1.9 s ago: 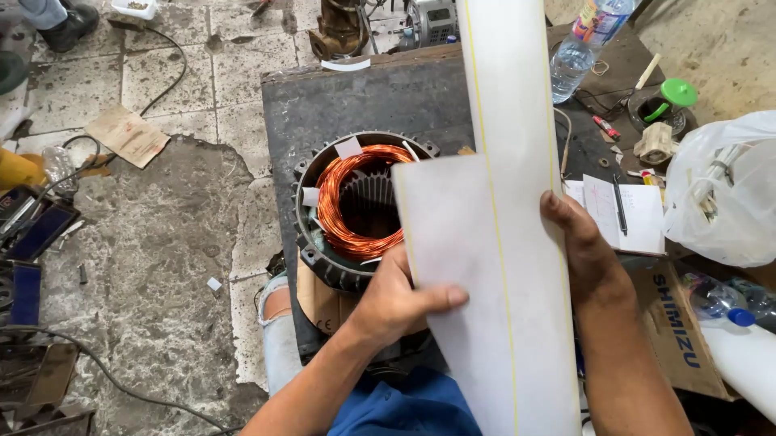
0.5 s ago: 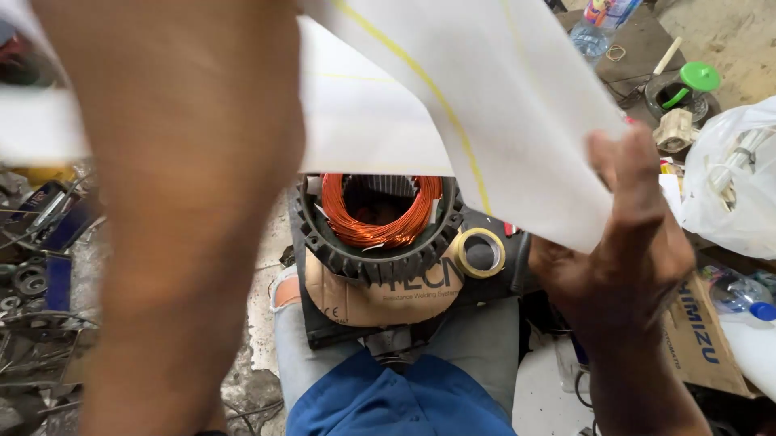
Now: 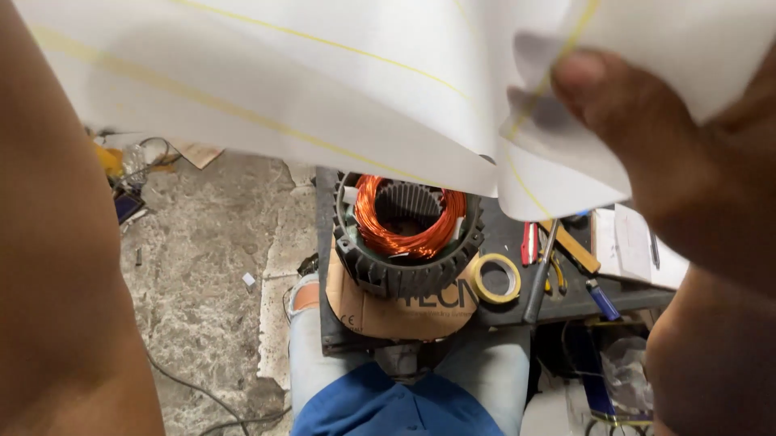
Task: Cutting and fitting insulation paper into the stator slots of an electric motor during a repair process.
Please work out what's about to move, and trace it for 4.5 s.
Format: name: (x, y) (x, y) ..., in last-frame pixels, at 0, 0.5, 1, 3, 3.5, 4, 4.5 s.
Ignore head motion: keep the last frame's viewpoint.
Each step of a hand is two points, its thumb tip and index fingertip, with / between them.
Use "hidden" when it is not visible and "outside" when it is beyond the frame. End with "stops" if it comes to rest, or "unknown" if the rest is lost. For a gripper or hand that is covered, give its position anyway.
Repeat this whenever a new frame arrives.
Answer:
large white insulation paper sheet with yellow lines: (425, 135) (344, 144) (372, 253) (362, 277) (358, 281) (359, 272) (356, 278)

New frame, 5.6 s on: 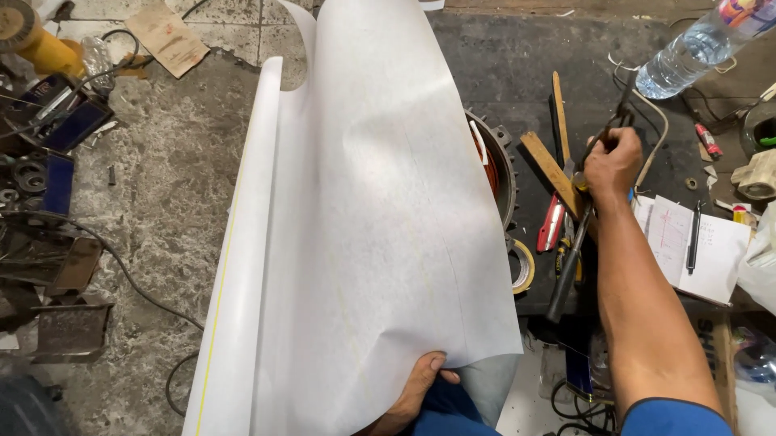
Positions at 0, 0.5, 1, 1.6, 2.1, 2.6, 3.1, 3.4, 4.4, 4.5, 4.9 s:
large white insulation paper sheet with yellow lines: (364, 230) (361, 235) (358, 249) (363, 265) (359, 272) (354, 273) (357, 271) (357, 270) (357, 266) (358, 263) (363, 279)
large metal scissors: (618, 119) (692, 153) (550, 373) outside (482, 433) (481, 431) (482, 434) (481, 428) (479, 420) stops
left hand: (437, 360)/(451, 364) (442, 353)/(459, 357) (447, 353)/(465, 357) (439, 354)/(454, 352) (435, 360)/(452, 354) (435, 363)/(452, 355) (436, 366)/(453, 359) (437, 369)/(451, 360) (444, 377)/(463, 382) (446, 381)/(461, 383) (461, 409)/outside
right hand: (601, 144)/(604, 138) (650, 176)/(659, 184) (533, 400)/(539, 372) outside outside (467, 435)/outside outside outside (464, 434)/(442, 404) (465, 432)/(446, 419) (464, 424)/outside

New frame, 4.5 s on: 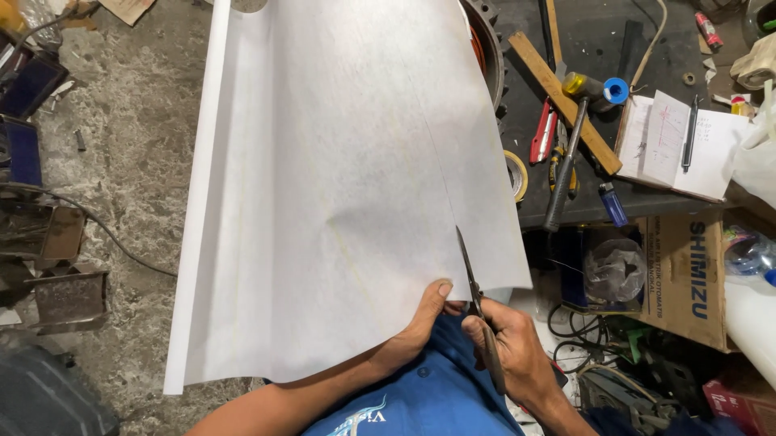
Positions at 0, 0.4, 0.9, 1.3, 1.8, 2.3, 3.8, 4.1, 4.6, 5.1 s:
large white insulation paper sheet with yellow lines: (346, 182) (350, 184) (354, 186) (351, 189) (354, 202) (347, 195) stops
large metal scissors: (478, 305) (480, 306) (485, 306) (493, 317) (520, 331) (530, 343) (502, 312) (499, 308) (499, 296) (499, 290)
left hand: (445, 287)/(460, 291) (460, 300)/(475, 329) (446, 371)/(467, 357) (454, 295)/(470, 258) (449, 319)/(471, 295) (455, 318)/(471, 286) (456, 327)/(481, 318) (456, 331)/(479, 320) (454, 345)/(481, 335) (460, 358)/(486, 347)
right hand: (465, 318)/(446, 318) (464, 314)/(484, 352) (470, 308)/(472, 346) (472, 298)/(474, 336) (514, 339)/(509, 364) (530, 348)/(519, 377) (495, 325)/(501, 339) (491, 325)/(504, 337) (486, 312)/(502, 330) (482, 310)/(497, 323)

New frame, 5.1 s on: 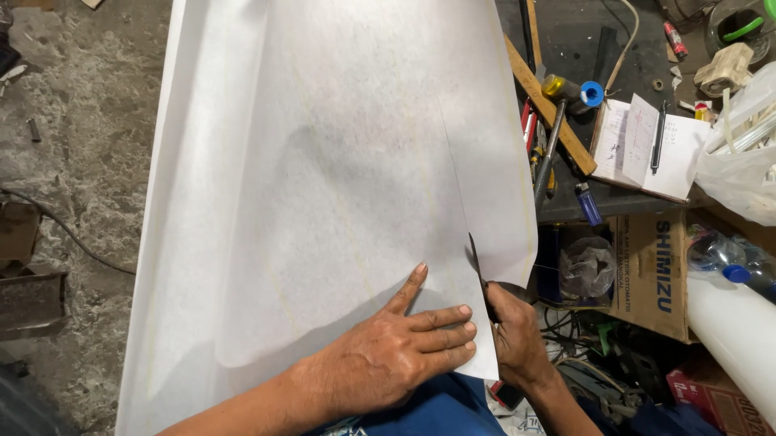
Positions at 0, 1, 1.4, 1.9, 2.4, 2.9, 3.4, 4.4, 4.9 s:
large white insulation paper sheet with yellow lines: (333, 200) (334, 199) (333, 187) (339, 186) (330, 187) (325, 192) (320, 188) (319, 198) (317, 209)
large metal scissors: (485, 291) (476, 279) (474, 267) (473, 246) (475, 240) (476, 225) (477, 215) (487, 192) (489, 179)
left hand: (450, 360)/(476, 348) (448, 382)/(479, 371) (451, 385)/(480, 377) (452, 389)/(482, 383) (452, 405)/(487, 397) (455, 419)/(490, 412) (453, 435)/(491, 417) outside/(499, 399) outside
right hand: (469, 310)/(483, 323) (468, 301)/(485, 317) (465, 287)/(483, 306) (467, 264)/(483, 288) (466, 259)/(470, 278) (465, 243)/(471, 267) (465, 233)/(475, 262) (469, 213)/(468, 233) (477, 207)/(481, 233)

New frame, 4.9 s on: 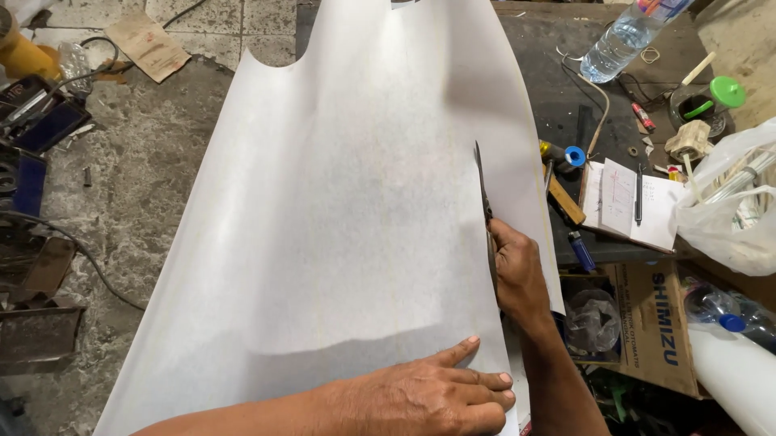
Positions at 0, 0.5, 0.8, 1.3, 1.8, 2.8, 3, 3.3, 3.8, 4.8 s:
large white insulation paper sheet with yellow lines: (352, 224) (349, 218) (362, 203) (374, 180) (384, 170) (387, 165) (389, 161) (386, 161) stops
large metal scissors: (487, 212) (481, 221) (480, 222) (494, 221) (494, 224) (504, 192) (504, 187) (505, 179) (505, 180) (515, 162)
left hand: outside/(469, 435) (487, 114)/(503, 74) (480, 12)/(447, 26) outside outside outside outside outside outside (542, 4)/(514, 11)
right hand: (478, 235)/(482, 258) (469, 229)/(472, 261) (469, 233)/(472, 263) (480, 234)/(469, 252) (481, 231)/(475, 255) (496, 215)/(484, 216) (496, 209)/(490, 220) (498, 201)/(498, 218) (493, 195)/(494, 213) (501, 182)/(512, 203)

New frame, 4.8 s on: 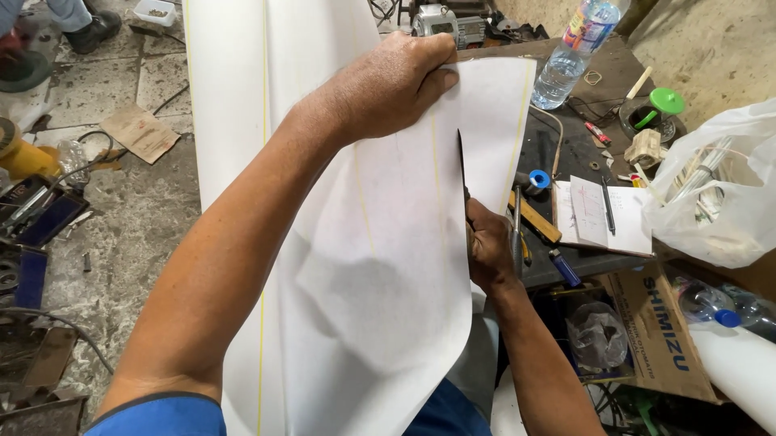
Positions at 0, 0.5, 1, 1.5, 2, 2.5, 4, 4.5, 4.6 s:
large white insulation paper sheet with yellow lines: (339, 218) (341, 219) (339, 217) (337, 213) (341, 215) (338, 230) (388, 237) (340, 218) (354, 195)
large metal scissors: (467, 197) (463, 188) (465, 176) (462, 164) (463, 156) (460, 155) hidden (455, 229) (455, 229)
left hand: (450, 72)/(429, 80) (444, 78)/(428, 87) (428, 84)/(443, 62) (425, 86)/(441, 64) (425, 91)/(439, 68) (421, 97)/(423, 73) (361, 122)/(380, 84) (335, 192)/(296, 120) (320, 141)/(320, 120)
right hand: (456, 218)/(473, 235) (453, 209)/(469, 228) (446, 199)/(463, 219) (451, 189)/(464, 209) (450, 178)/(461, 200) (451, 164)/(459, 195) (413, 252)/(417, 234) (364, 291)/(387, 194) (352, 307)/(382, 220)

